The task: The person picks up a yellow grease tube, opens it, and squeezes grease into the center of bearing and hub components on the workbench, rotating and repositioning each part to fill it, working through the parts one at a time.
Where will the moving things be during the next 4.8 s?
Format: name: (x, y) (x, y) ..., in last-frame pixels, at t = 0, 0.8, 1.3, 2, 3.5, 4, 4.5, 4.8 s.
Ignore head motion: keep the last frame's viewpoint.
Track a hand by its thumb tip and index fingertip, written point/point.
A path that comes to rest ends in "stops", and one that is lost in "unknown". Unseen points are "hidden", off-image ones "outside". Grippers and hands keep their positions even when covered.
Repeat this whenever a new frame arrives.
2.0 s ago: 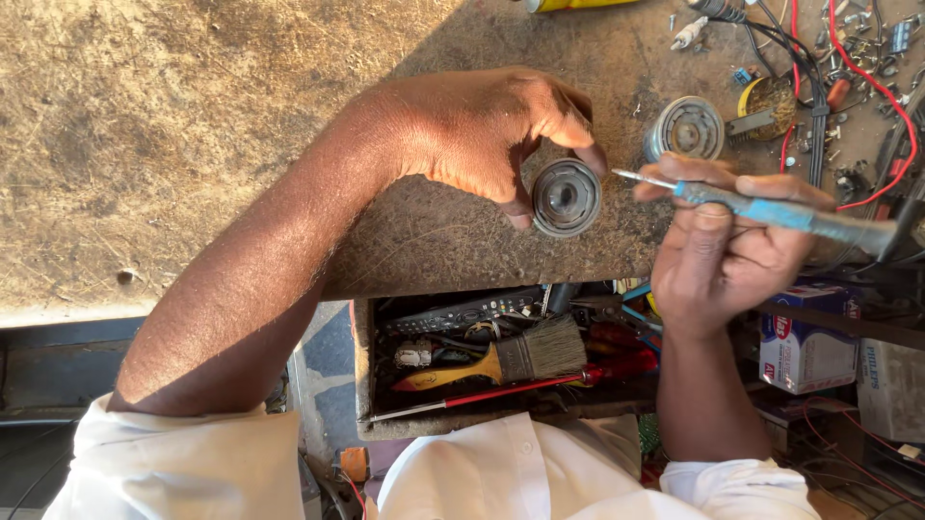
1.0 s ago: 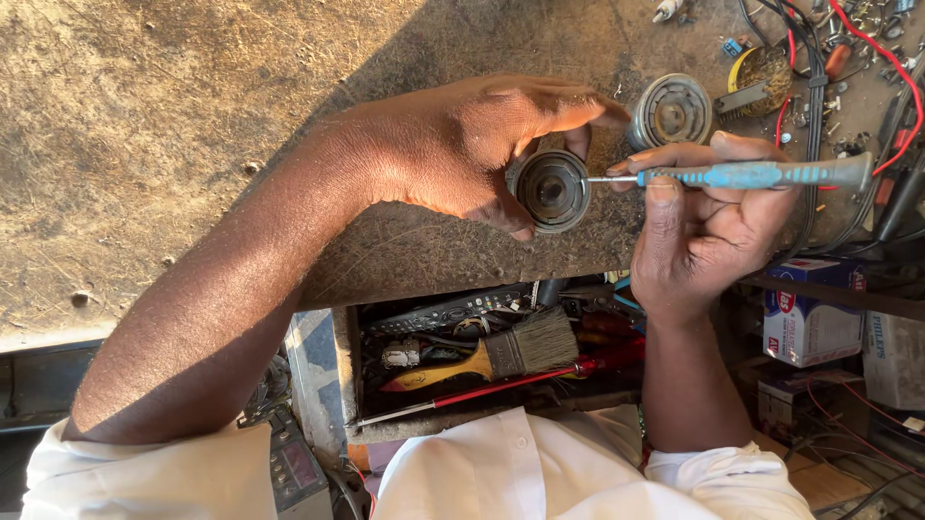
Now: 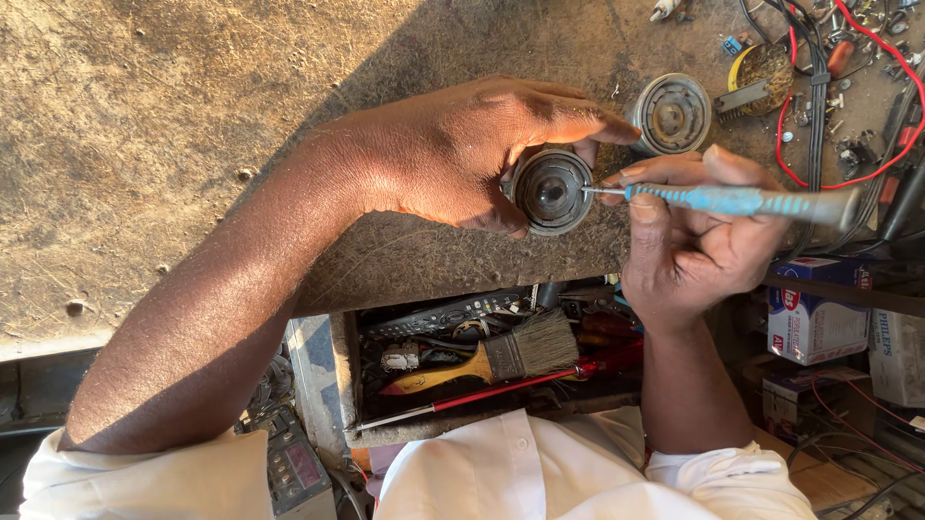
blue precision screwdriver: (726, 201) (731, 143) (746, 142) (731, 160) (732, 220) (654, 267) (646, 261) (687, 246)
left hand: (517, 241)/(647, 136) (509, 239)/(627, 145) (499, 231)/(607, 140) (485, 228)/(585, 134) (489, 233)/(577, 111) (485, 226)/(548, 107) (486, 228)/(534, 104) (494, 145)/(527, 95)
right hand: (646, 192)/(722, 166) (654, 163)/(711, 125) (669, 163)/(720, 128) (640, 171)/(704, 138) (640, 200)/(717, 168) (572, 225)/(623, 206) (567, 215)/(615, 199) (598, 202)/(655, 182)

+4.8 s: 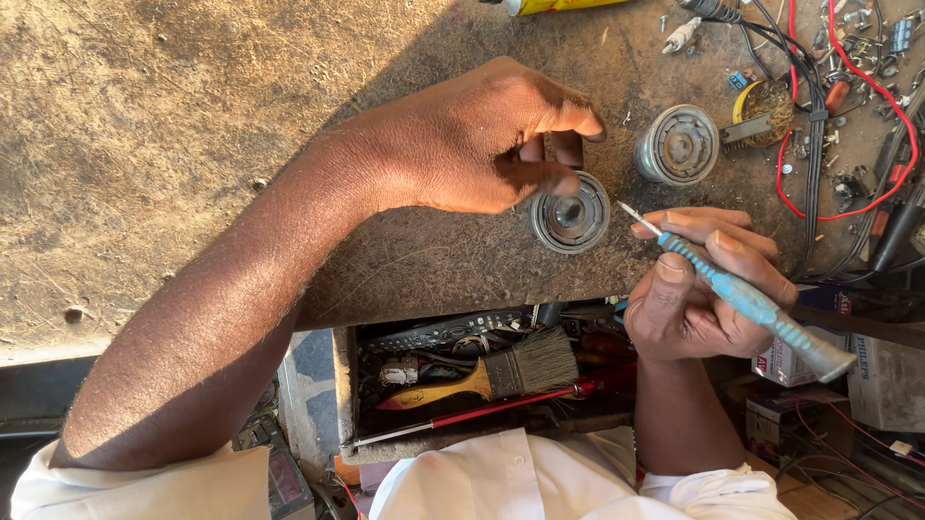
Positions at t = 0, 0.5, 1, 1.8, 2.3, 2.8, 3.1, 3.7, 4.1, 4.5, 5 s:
round metal bearing hub: (569, 212) (564, 212) (559, 215) (601, 295) stops
blue precision screwdriver: (739, 295) (698, 290) (714, 280) (856, 412) (479, 497) (485, 430) stops
yellow grease tube: (567, 4) (567, 4) hidden hidden (659, 82) (759, 92) (861, 102) (900, 33) outside outside (910, 14)
left hand: (563, 193)/(598, 147) (533, 175)/(583, 133) (530, 179)/(576, 139) unknown
right hand: (672, 256)/(731, 242) (631, 256)/(684, 242) (645, 247)/(695, 231) (816, 456)/(813, 393) outside outside/(781, 457) outside/(788, 97) (916, 34)/(853, 14) outside/(890, 14) outside outside/(891, 9)

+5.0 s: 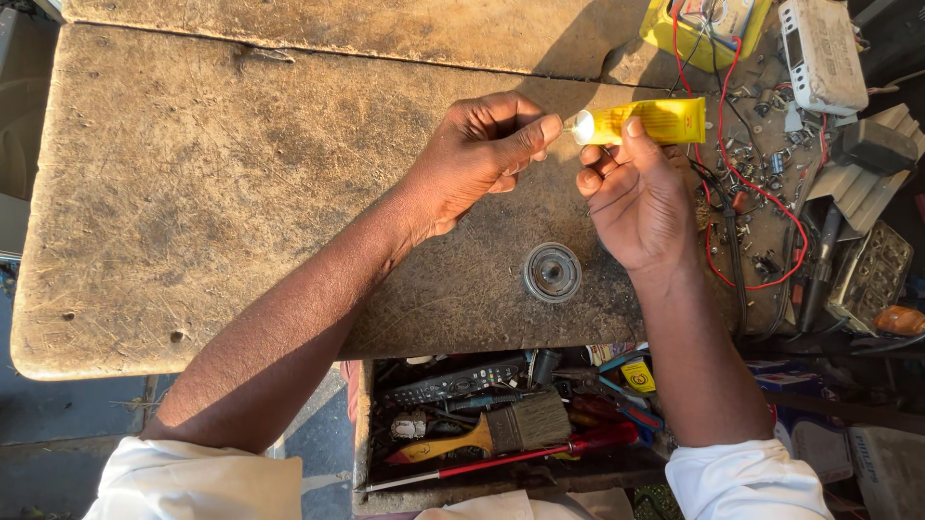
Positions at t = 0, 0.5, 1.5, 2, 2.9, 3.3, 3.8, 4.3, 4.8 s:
yellow grease tube: (640, 123) (644, 125) (686, 174) (694, 241) (692, 249) (693, 245) (689, 246) (691, 256) (686, 258)
left hand: (551, 126)/(549, 141) (549, 137)/(554, 149) (537, 178)/(545, 166) (514, 307)/(572, 234) (522, 307)/(570, 249) stops
right hand: (638, 124)/(621, 119) (645, 123)/(628, 119) (667, 187)/(649, 184) (641, 251)/(651, 237) (634, 255)/(651, 242) (637, 251)/(658, 235) (630, 253)/(644, 240) (629, 259)/(647, 248) (624, 261)/(642, 251)

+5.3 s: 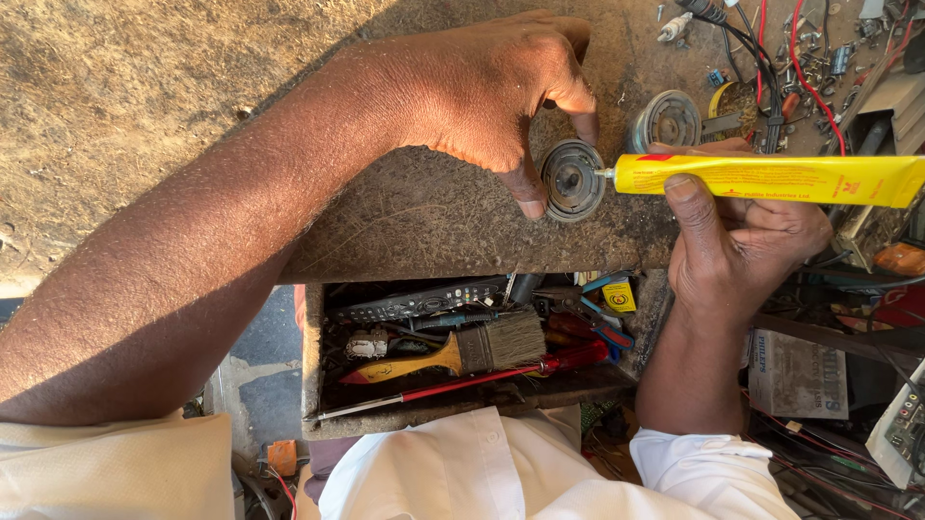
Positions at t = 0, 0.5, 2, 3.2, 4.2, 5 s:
yellow grease tube: (766, 178) (761, 181) (757, 201) (750, 201) (758, 199) (754, 172)
right hand: (676, 173)/(702, 162) (674, 175)/(697, 165) (674, 189)/(693, 174) (666, 188)/(682, 174) (676, 187)/(699, 175) (674, 162)/(695, 150)

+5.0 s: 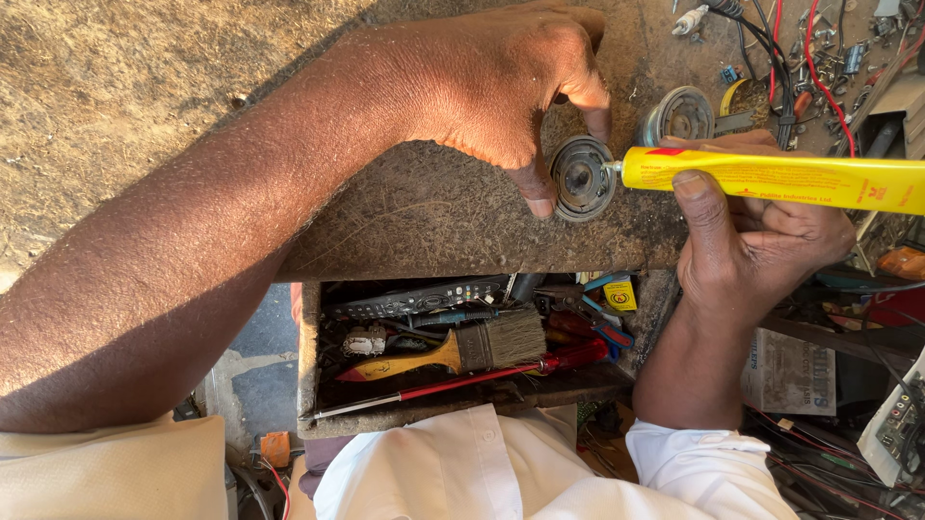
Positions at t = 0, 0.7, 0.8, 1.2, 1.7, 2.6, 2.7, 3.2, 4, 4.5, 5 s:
yellow grease tube: (775, 178) (782, 181) (783, 180) (785, 178) (778, 164) (775, 157) (771, 155) (771, 155) (754, 154) (749, 151) (759, 159)
left hand: (531, 219)/(602, 140) (529, 217)/(599, 136) (529, 217)/(596, 135) (527, 218)/(595, 139) (528, 216)/(600, 139) (528, 217)/(599, 133) (526, 216)/(598, 132) stops
right hand: (689, 166)/(711, 153) (694, 164)/(716, 152) (696, 166)/(721, 150) (703, 164)/(730, 150) (676, 153)/(702, 135) (672, 145)/(702, 128) (667, 142)/(697, 126) (667, 140)/(696, 124) (644, 138)/(676, 116) (644, 141)/(678, 119) (651, 146)/(684, 124)

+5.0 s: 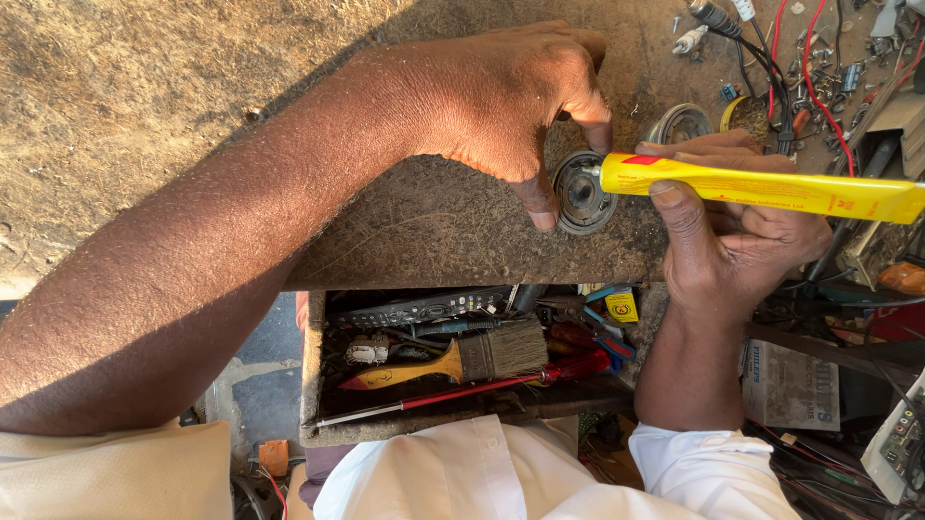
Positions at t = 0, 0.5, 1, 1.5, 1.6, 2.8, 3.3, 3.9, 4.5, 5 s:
yellow grease tube: (763, 186) (765, 194) (760, 196) (762, 198) (758, 200) (792, 178) (785, 180) (771, 177) (765, 184) (768, 184)
right hand: (656, 171)/(689, 150) (664, 175)/(697, 155) (658, 175)/(688, 157) (658, 177)/(691, 159) (655, 178)/(686, 161) (718, 171)/(752, 167) (691, 170)/(723, 157) (669, 171)/(700, 149) (662, 166)/(693, 149) (667, 165)/(701, 145)

